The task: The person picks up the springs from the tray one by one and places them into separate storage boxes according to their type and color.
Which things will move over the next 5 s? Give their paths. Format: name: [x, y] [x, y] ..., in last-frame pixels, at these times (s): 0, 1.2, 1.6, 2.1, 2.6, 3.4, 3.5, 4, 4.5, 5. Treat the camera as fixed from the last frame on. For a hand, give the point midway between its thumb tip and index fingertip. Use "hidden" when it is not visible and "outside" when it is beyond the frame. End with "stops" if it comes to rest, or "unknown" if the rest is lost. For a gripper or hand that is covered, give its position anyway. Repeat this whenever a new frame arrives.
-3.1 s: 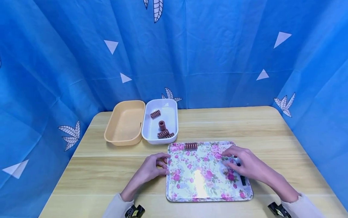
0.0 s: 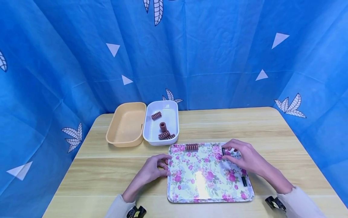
small dark green spring: [223, 151] [207, 139] [199, 135] [190, 132] [185, 129] [170, 125] [168, 125] [160, 122] [152, 122] [148, 123]
right hand: [221, 154] [204, 141] [195, 137] [186, 134] [181, 131] [166, 128] [164, 127] [156, 125] [148, 124] [144, 124]

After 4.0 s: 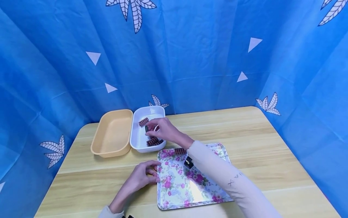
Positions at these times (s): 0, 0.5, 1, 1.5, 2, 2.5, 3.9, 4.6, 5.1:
small dark green spring: [147, 128] [138, 129] [134, 130] [132, 129] [127, 136] stops
right hand: [143, 131] [135, 130] [130, 131] [128, 131] [124, 131] [126, 133] [150, 136] [167, 145] [176, 149]

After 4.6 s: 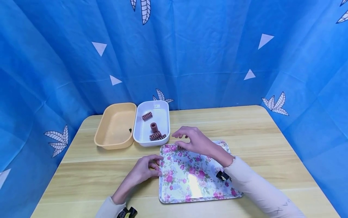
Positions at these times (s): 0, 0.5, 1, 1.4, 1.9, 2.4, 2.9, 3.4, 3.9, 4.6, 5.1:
large brown spring: [181, 147] [181, 147] [183, 146] [184, 147] [186, 148] [187, 145] [186, 140] [179, 131] [173, 124] [166, 119] [163, 118]
right hand: [172, 141] [180, 145] [183, 148] [183, 150] [184, 150] [186, 147] [186, 142] [179, 133] [173, 126] [166, 121] [163, 120]

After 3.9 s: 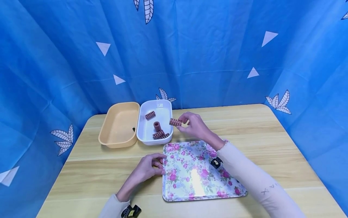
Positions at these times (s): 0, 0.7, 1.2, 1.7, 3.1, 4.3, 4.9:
large brown spring: [176, 122] [169, 118] [166, 117] [165, 117] [164, 127] stops
right hand: [176, 125] [169, 120] [166, 119] [165, 119] [160, 126] [169, 124] [174, 128]

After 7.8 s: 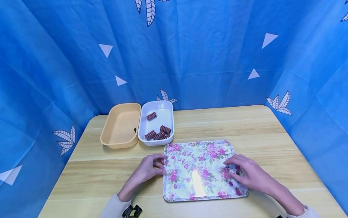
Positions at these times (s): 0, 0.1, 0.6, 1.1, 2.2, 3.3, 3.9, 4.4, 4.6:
small dark green spring: hidden hidden [238, 176] [239, 178] [234, 170] [224, 159] [218, 153] [212, 150] [208, 148]
right hand: [224, 170] [226, 171] [232, 178] [234, 181] [230, 172] [220, 160] [215, 155] [208, 152] [205, 150]

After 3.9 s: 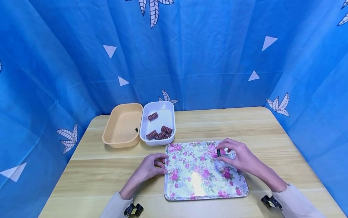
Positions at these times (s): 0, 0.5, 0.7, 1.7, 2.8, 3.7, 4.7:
small dark green spring: [219, 153] [213, 149] [209, 147] [194, 138] [170, 127] [160, 121] [146, 123]
right hand: [215, 155] [209, 152] [206, 149] [190, 140] [166, 129] [156, 122] [141, 124]

